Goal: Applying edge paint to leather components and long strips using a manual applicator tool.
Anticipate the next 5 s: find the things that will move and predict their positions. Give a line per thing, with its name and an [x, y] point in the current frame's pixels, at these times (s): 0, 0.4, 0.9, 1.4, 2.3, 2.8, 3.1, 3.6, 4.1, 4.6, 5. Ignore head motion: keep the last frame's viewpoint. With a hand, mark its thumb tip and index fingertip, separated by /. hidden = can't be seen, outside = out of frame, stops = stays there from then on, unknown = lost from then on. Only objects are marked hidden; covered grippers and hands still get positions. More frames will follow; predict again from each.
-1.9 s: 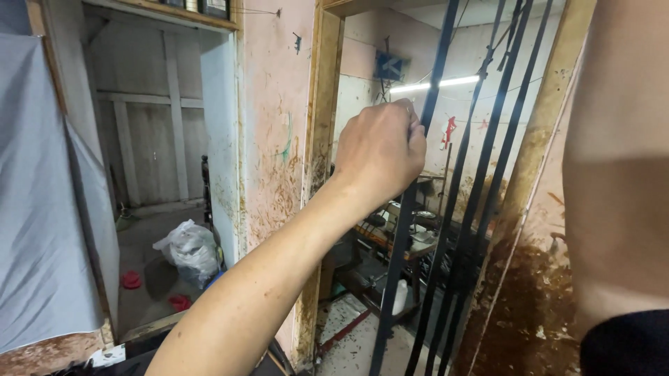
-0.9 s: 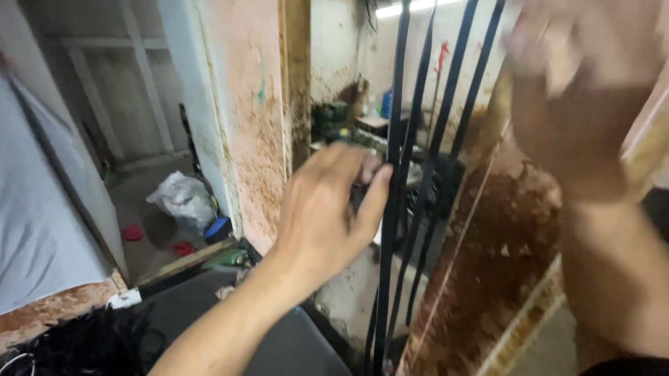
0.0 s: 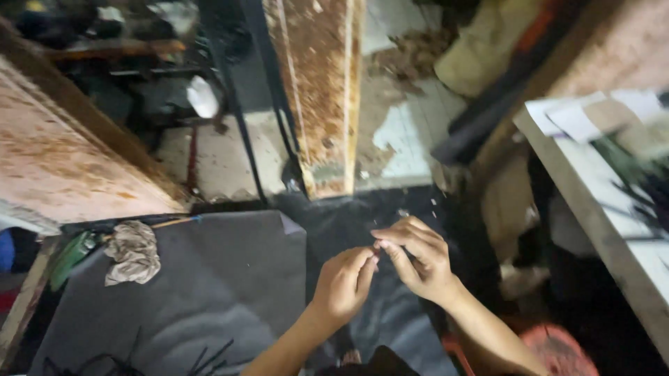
left hand: [373, 259]/[377, 259] outside outside outside outside outside outside outside unknown
right hand: [384, 245]/[376, 235] outside outside outside outside outside outside unknown

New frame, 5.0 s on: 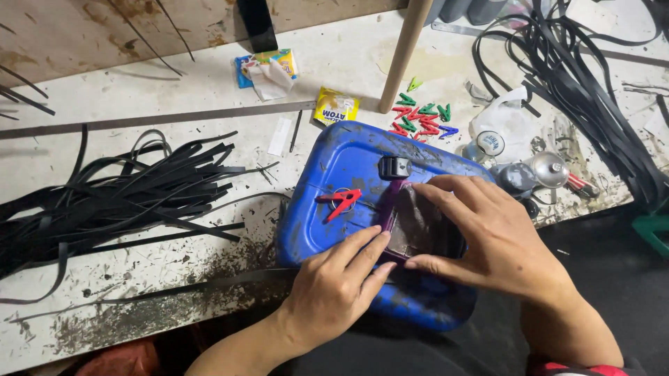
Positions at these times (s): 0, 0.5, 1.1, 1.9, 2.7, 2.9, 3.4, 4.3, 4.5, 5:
long black leather strip: [246, 277] [245, 270] [250, 264] [253, 256] [256, 253] stops
purple edge paint roller applicator: [423, 225] [427, 226] [430, 231] [435, 226] stops
left hand: [392, 263]/[387, 235] [390, 256]/[387, 235] [393, 255]/[389, 239] [385, 248]/[389, 239] [389, 246]/[389, 238] [391, 245]/[388, 237] stops
right hand: [406, 267]/[413, 188] [414, 269]/[407, 183] [427, 234]/[410, 189] [424, 186]/[418, 187] [423, 184]/[417, 185] [426, 183]/[420, 185] [424, 185]/[412, 185] [420, 181]/[419, 188] stops

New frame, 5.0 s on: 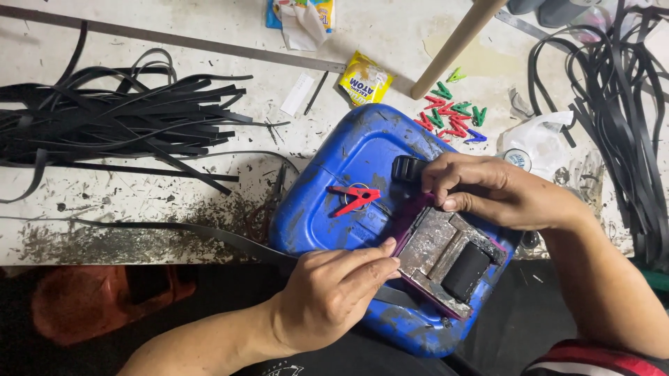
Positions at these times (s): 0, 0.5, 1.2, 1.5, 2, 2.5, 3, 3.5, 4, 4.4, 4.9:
long black leather strip: [246, 244] [242, 246] [231, 247] [218, 243] [384, 283] [442, 282] [472, 300] [472, 300] [475, 302] [413, 256] [357, 221]
purple edge paint roller applicator: [445, 254] [444, 254] [437, 258] [431, 259] [439, 267] stops
left hand: [395, 267]/[395, 258] [394, 268]/[396, 262] [385, 280]/[384, 260] [368, 296]/[355, 278] [372, 300]/[380, 270] [429, 311]/[448, 296] [475, 329]/[449, 330] [470, 326]/[451, 326] [472, 330]/[449, 327] [413, 279]/[424, 257] [296, 198]/[310, 186]
right hand: [446, 205]/[441, 210] [447, 206]/[439, 209] [470, 224]/[450, 199] [466, 238]/[458, 216] [410, 326]/[431, 286] [475, 288]/[473, 269] [465, 288]/[471, 280] [468, 290]/[466, 277] [474, 298]/[476, 288] [466, 288]/[467, 275] [460, 299]/[464, 295]

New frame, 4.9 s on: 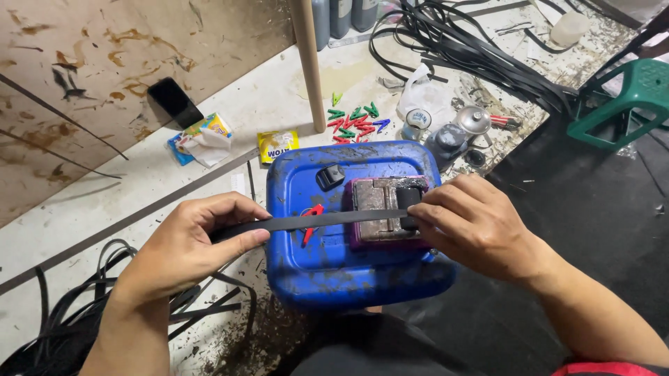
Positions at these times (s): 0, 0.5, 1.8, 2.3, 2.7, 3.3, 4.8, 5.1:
long black leather strip: [314, 220] [351, 215] [370, 203] [376, 206] [399, 202] [408, 203] [415, 202] [414, 203]
left hand: [267, 238]/[271, 225] [348, 242]/[349, 205] [355, 206]/[362, 202] [362, 208]/[366, 204] [387, 205]/[388, 205] stops
right hand: [414, 215]/[413, 211] [409, 217]/[408, 219] [390, 200]/[393, 201] [394, 202]/[401, 204] [414, 200]/[419, 202] [427, 202]/[424, 198] [441, 197]/[447, 197] [437, 201]/[442, 200]

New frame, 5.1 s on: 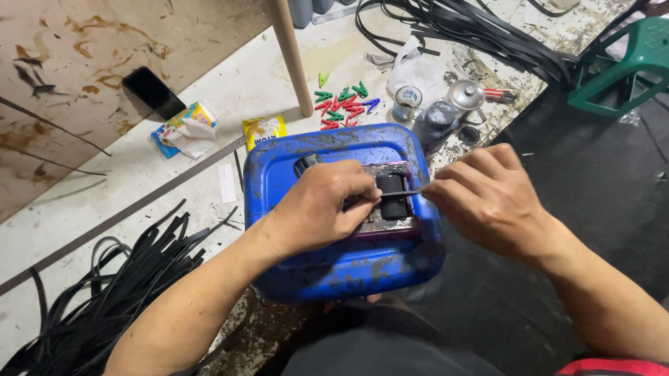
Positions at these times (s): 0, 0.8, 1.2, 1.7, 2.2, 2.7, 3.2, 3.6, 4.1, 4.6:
right hand: [422, 191]/[428, 189] [406, 187]/[408, 192] [409, 192]/[412, 192] [404, 190]/[407, 194] [404, 190]/[408, 193] [408, 195]/[407, 195] [406, 196]/[412, 195] [403, 195]/[409, 195] [405, 194]/[412, 200] [410, 192]/[418, 196]

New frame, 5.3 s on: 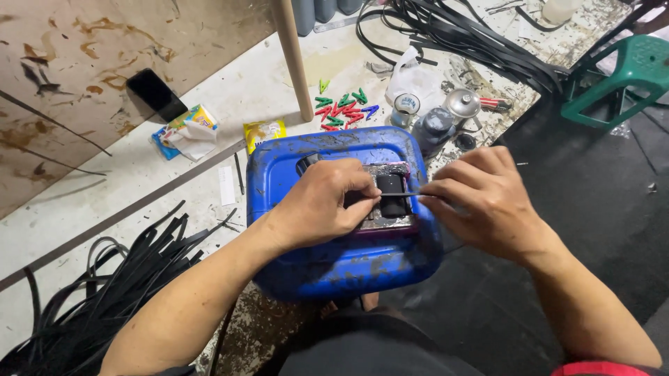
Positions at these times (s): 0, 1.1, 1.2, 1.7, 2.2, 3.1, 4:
right hand: [418, 198]/[422, 191] [404, 190]/[410, 195] [430, 192]/[434, 193] [441, 190]/[444, 193] [431, 190]/[433, 191] [414, 190]/[418, 193] [422, 188]/[424, 199]

